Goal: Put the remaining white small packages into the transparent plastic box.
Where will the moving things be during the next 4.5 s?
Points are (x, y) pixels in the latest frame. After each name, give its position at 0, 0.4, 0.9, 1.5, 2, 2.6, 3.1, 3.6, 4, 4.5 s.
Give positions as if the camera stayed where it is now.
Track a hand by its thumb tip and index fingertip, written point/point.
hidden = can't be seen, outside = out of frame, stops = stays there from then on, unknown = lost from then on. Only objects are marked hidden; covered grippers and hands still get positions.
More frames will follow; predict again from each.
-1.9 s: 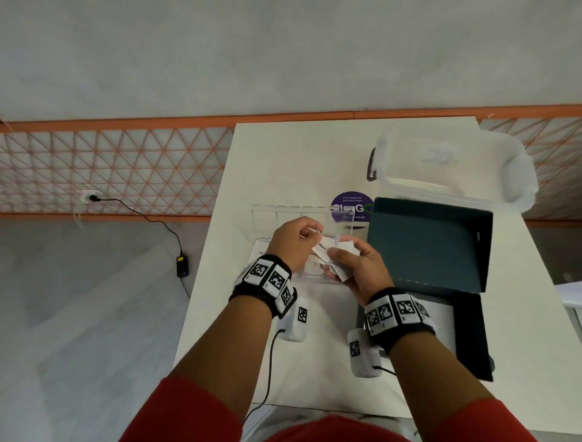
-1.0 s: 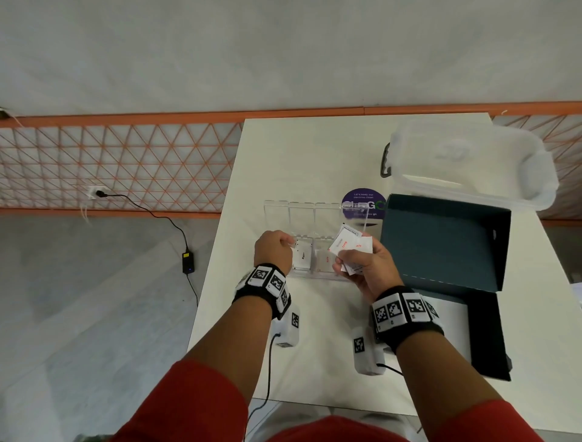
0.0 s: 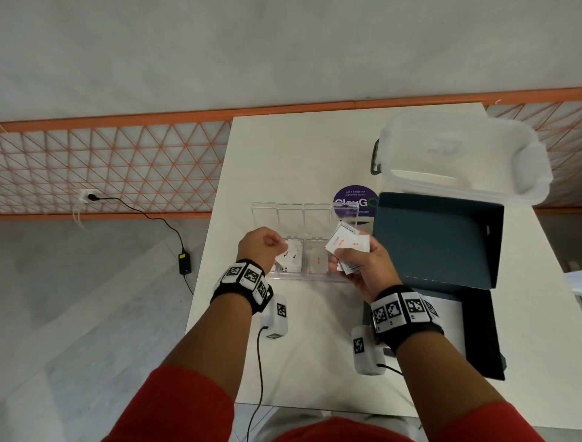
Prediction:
bunch of small white packets: (348, 244) (346, 246) (342, 250) (340, 258) (361, 250) (361, 249) (339, 254) (347, 261) (380, 265) (394, 263)
white packet with red print: hidden hidden (338, 250) (317, 259) (317, 246) (324, 260) hidden hidden hidden hidden
white Stevia packet: hidden hidden hidden hidden hidden hidden (331, 242) (331, 260) (329, 244) (348, 254)
left hand: (285, 245)/(281, 241) (294, 247)/(297, 243) (328, 243)/(321, 237) (323, 241)/(331, 227) (309, 236)/(310, 233) (321, 255)/(326, 256) (327, 251)/(321, 243) (327, 258)/(331, 255) (325, 249)/(326, 236) (351, 259)/(349, 243)
right hand: (335, 256)/(340, 234) (333, 258)/(338, 236) (326, 265)/(330, 241) (325, 258)/(332, 249) (351, 246)/(357, 241) (354, 243)/(355, 237) (332, 250)/(332, 246) (333, 252)/(334, 246) (376, 249)/(375, 241) (390, 246)/(390, 239)

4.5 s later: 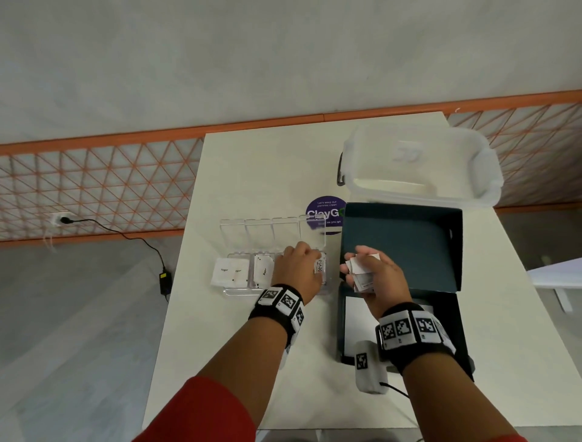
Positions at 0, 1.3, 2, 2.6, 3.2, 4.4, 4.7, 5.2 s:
bunch of small white packets: (362, 272) (315, 267) (327, 268) (325, 269) (314, 276) (341, 273) (360, 270) (353, 260)
white packet with red print: hidden (296, 258) (289, 272) (288, 274) (288, 274) hidden hidden hidden
white sugar packet: (224, 272) (224, 272) (224, 272) (231, 271) (238, 271) stops
white Stevia packet: hidden hidden hidden hidden (312, 276) (298, 259) (316, 265) hidden
left hand: (321, 271)/(319, 255) (292, 255)/(289, 252) (287, 270)/(288, 260) (242, 255)/(247, 249) (235, 269)/(236, 263) (295, 260)/(296, 252) (318, 261)/(314, 252) (322, 266)/(318, 256)
right hand: (357, 256)/(356, 248) (303, 271)/(307, 243) (318, 259)/(323, 241) (317, 259)/(320, 243) (310, 268)/(309, 250) (333, 257)/(337, 252) (356, 252)/(356, 247) (355, 245)/(346, 236)

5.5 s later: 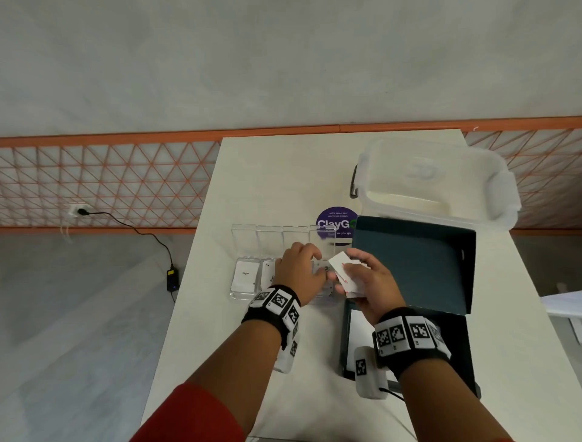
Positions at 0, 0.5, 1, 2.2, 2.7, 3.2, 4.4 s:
bunch of small white packets: (348, 272) (326, 273) (338, 276) (337, 267) (341, 269) (345, 272) (337, 267)
white packet with red print: (342, 268) (296, 259) (297, 277) hidden hidden hidden hidden
white packet with red print: hidden hidden hidden (306, 268) (295, 274) (300, 282) hidden
left hand: (323, 267)/(320, 258) (287, 251)/(292, 246) (287, 264)/(296, 265) (297, 262)/(302, 260) (290, 271)/(295, 262) (297, 283)/(297, 274) (300, 277)/(311, 261)
right hand: (345, 268)/(344, 253) (307, 274)/(312, 266) (339, 277)/(334, 255) (315, 274)/(323, 260) (325, 265)/(330, 256) (344, 273)/(337, 249) (317, 272)/(322, 261)

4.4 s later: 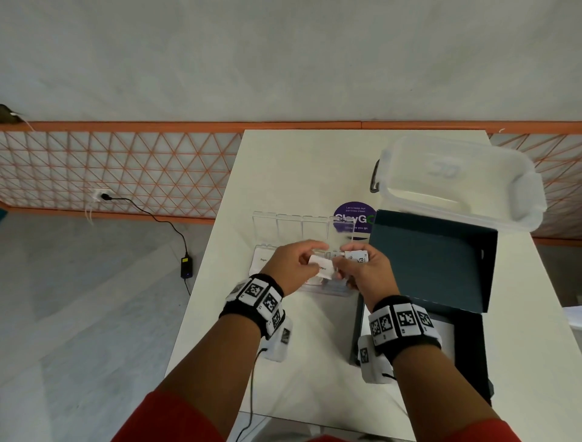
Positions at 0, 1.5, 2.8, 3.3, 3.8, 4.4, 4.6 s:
bunch of small white packets: (355, 258) (341, 262) (386, 272) (374, 264) (357, 254) (358, 260) (371, 265)
white Stevia packet: hidden (322, 259) (342, 267) hidden hidden (336, 264) (336, 264)
white packet with red print: hidden hidden (376, 268) (358, 260) (320, 256) (311, 262) (315, 270)
left hand: (318, 265)/(329, 250) (324, 258)/(323, 250) (346, 265)/(340, 259) (332, 244)/(337, 242) (313, 248)/(322, 245) (309, 256)/(310, 245) (308, 262)/(319, 258)
right hand: (334, 261)/(340, 251) (323, 262)/(330, 255) (385, 267)/(384, 259) (370, 261)/(368, 252) (338, 255)/(345, 244) (341, 259)/(345, 251) (355, 261)/(362, 254)

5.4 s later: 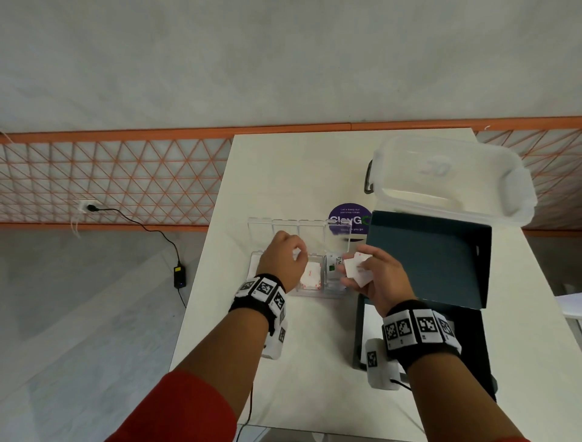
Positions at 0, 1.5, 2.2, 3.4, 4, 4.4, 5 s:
bunch of small white packets: (359, 268) (352, 272) (345, 267) hidden hidden hidden hidden
white packet with red print: hidden hidden (329, 263) (313, 273) hidden hidden (310, 274)
white packet with dark print: hidden hidden hidden (349, 267) (319, 265) (307, 271) (285, 270)
left hand: (303, 249)/(305, 250) (314, 277)/(310, 266) (322, 253)/(322, 249) (305, 270)/(311, 265) (320, 280)/(311, 284) (303, 273)/(307, 265) (279, 270)/(283, 261)
right hand: (360, 265)/(354, 250) (353, 269)/(347, 259) (332, 273)/(335, 263) (352, 274)/(353, 263) (328, 265)/(329, 256) (314, 261)/(318, 252) (323, 257)/(325, 249)

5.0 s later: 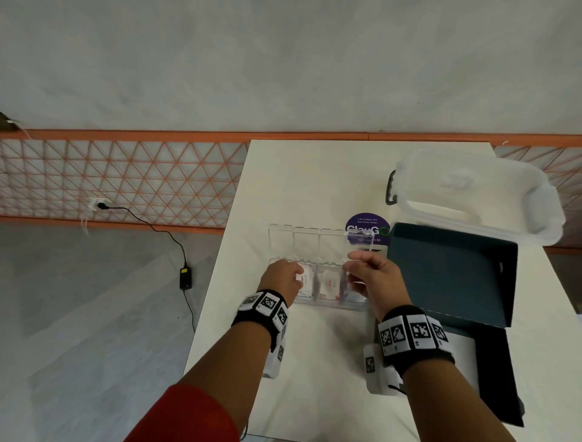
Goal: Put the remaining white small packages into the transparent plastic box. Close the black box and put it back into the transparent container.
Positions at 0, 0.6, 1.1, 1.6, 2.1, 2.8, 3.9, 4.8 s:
black cardboard box: (450, 317) (450, 317) (450, 317) (450, 317) (475, 327) (445, 322) (489, 167) (461, 205)
left hand: (298, 278)/(301, 269) (296, 282)/(306, 274) (342, 269)/(352, 264) (421, 245)/(397, 227) (406, 223)/(417, 249) (416, 337)/(393, 290) (438, 158)/(428, 153) (409, 190)/(412, 182)
right hand: (345, 267)/(348, 259) (347, 268)/(348, 261) (362, 266)/(359, 262) (525, 270)/(517, 269) (558, 244)/(523, 255) (495, 339)/(502, 303) (550, 173)/(538, 177) (533, 186)/(522, 176)

